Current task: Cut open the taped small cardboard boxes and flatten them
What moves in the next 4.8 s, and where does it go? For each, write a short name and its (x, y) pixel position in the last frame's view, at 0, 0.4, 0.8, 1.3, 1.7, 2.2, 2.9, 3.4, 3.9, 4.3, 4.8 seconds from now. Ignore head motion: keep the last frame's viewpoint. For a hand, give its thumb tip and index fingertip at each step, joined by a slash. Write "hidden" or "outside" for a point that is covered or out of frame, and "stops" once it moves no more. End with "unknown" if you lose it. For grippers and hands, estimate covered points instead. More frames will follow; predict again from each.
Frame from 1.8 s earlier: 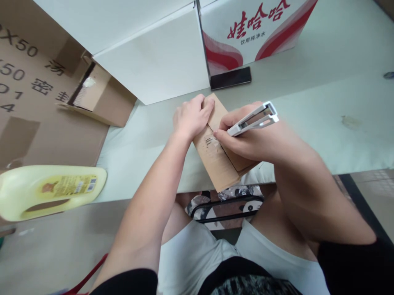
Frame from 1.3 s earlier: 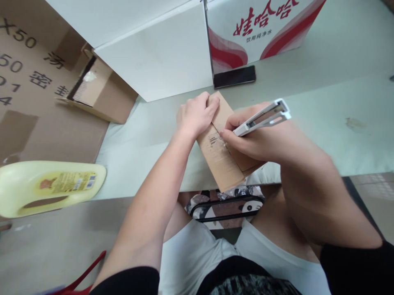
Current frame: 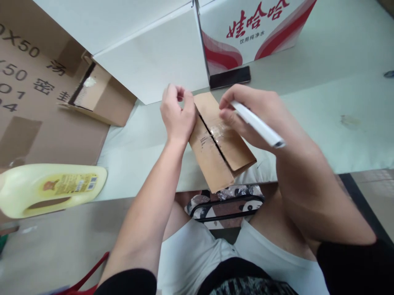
small taped cardboard box with printed stamp: (219, 143) (220, 148) (220, 149) (218, 149) (214, 149) (216, 150) (217, 148) (217, 148) (225, 145) stops
white utility knife: (255, 124) (242, 131) (241, 131) (239, 131) (237, 133) (237, 124) (237, 114) (238, 116) (225, 103) (226, 119) (225, 126)
left hand: (188, 91)/(192, 94) (191, 109)/(194, 113) (208, 143)/(213, 135) (208, 157)/(213, 142) (204, 167)/(211, 151) (202, 167)/(213, 154) (203, 166)/(211, 153) (203, 165)/(212, 153) (187, 124)/(186, 117) (219, 116)/(206, 114) (211, 119)/(200, 120)
right hand: (220, 114)/(219, 110) (221, 135)/(216, 118) (222, 135)/(218, 118) (220, 137)/(215, 119) (219, 140)/(213, 123) unknown

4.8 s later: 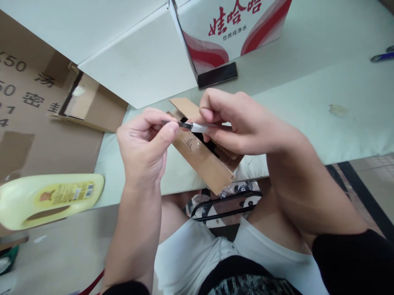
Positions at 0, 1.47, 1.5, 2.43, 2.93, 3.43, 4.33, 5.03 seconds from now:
small taped cardboard box with printed stamp: (205, 149) (205, 149) (205, 149) (205, 149) (205, 149) (205, 149) (199, 144) (189, 171)
white utility knife: (198, 128) (213, 113) (214, 110) (211, 109) (212, 109) (213, 109) (236, 134) hidden
left hand: (180, 123)/(175, 124) (145, 125)/(137, 126) (151, 127)/(142, 127) (165, 187)/(154, 189) (189, 207)/(194, 202) (184, 204)/(186, 200) (210, 185)/(182, 157) (139, 159)/(154, 160)
right hand: (213, 133)/(217, 125) (217, 121)/(220, 111) (216, 120)/(219, 110) (212, 118)/(212, 108) unknown

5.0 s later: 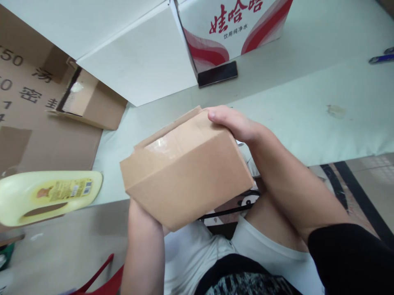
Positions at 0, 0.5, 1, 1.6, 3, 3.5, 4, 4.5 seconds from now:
small taped cardboard box with printed stamp: (188, 168) (195, 162) (195, 157) (157, 142) (176, 131) (184, 130) (197, 136) (161, 100)
left hand: (138, 156)/(153, 157) (139, 156)/(150, 146) (139, 158)/(151, 152) (115, 154)/(131, 152) (174, 155)/(134, 143) (162, 172)/(167, 149) (180, 171)/(184, 164) (149, 144)/(145, 139)
right hand: (201, 112)/(202, 131) (204, 101)/(207, 113) (213, 92)/(212, 95) (207, 127)/(198, 111) (208, 115)/(201, 116) (214, 109)/(208, 111) (212, 130)/(213, 129) (206, 118)/(206, 116)

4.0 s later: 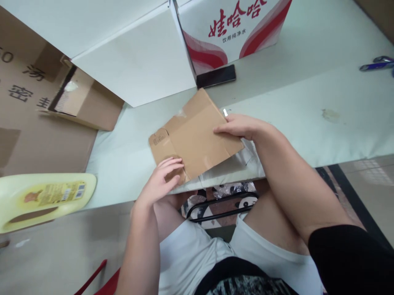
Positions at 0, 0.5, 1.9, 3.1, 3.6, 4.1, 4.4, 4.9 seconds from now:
small taped cardboard box with printed stamp: (196, 138) (156, 101) (273, 13) stops
small taped cardboard box with tabbed flaps: (89, 99) (89, 99) (89, 99) (89, 99) (74, 138) (76, 138) (142, 122) (148, 105)
small cardboard box with tabbed flaps: hidden (79, 83) (79, 83) (79, 83) (79, 83) (46, 83) (80, 115) (111, 134)
left hand: (178, 174)/(183, 166) (147, 145)/(143, 140) (149, 141)/(152, 142) (128, 149)/(134, 154) (125, 149)/(130, 151) (137, 152)/(143, 154) (196, 182)/(197, 187) (181, 155)/(184, 160)
right hand: (211, 132)/(212, 131) (206, 120)/(205, 118) (300, 35)/(328, 13) (25, 138)/(28, 135) (69, 103)/(73, 97) (56, 101)/(63, 99) (85, 99)/(90, 99) (112, 94)/(115, 101)

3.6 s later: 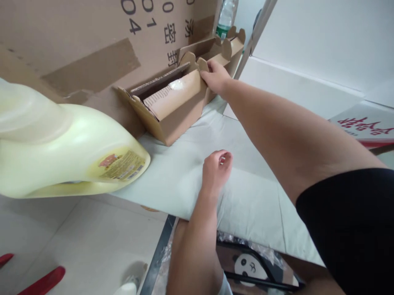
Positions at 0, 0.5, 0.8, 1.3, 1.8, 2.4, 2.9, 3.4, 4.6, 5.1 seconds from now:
small taped cardboard box with tabbed flaps: (172, 102) (186, 108) (295, 154) (315, 145) (308, 135) (306, 129) (307, 135) (359, 206) (349, 205) (351, 202)
small cardboard box with tabbed flaps: (206, 57) (206, 46) (211, 93) (215, 128) (228, 100) stops
left hand: (229, 154)/(234, 159) (242, 166)/(245, 172) (293, 239)/(288, 243) (284, 198)/(282, 204) (253, 161)/(254, 159) (260, 163)/(259, 163) (252, 158)/(252, 159) (269, 161)/(251, 155) (291, 182)/(280, 163) (315, 193)/(296, 179)
right hand: (197, 72)/(200, 69) (211, 69)/(207, 69) (263, 98)/(256, 97) (285, 111)/(273, 115) (323, 93)/(304, 83) (312, 144)/(324, 112) (330, 142)/(320, 136) outside/(391, 236) outside outside/(377, 211)

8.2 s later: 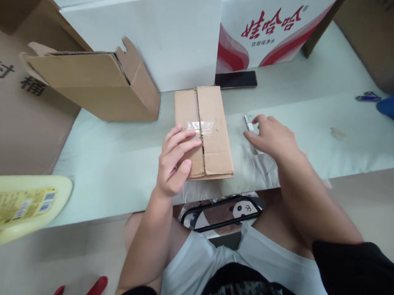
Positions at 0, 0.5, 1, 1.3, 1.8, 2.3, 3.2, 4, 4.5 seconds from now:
white utility knife: (252, 131) (250, 112) (250, 133) (249, 156) (255, 160) (313, 154) (244, 124) hidden hidden
small taped cardboard box with tabbed flaps: (203, 133) (208, 132) (205, 131) (205, 130) (206, 129) (212, 133) (213, 131) (213, 113) (209, 176)
left hand: (190, 161)/(203, 144) (199, 161)/(209, 144) (222, 173)/(217, 141) (222, 172)/(215, 139) (221, 171)/(215, 139) (223, 173)/(213, 140) (227, 174)/(211, 134) (191, 163)/(172, 127) (133, 169)/(158, 132)
right hand: (246, 132)/(251, 125) (250, 123)/(245, 108) unknown

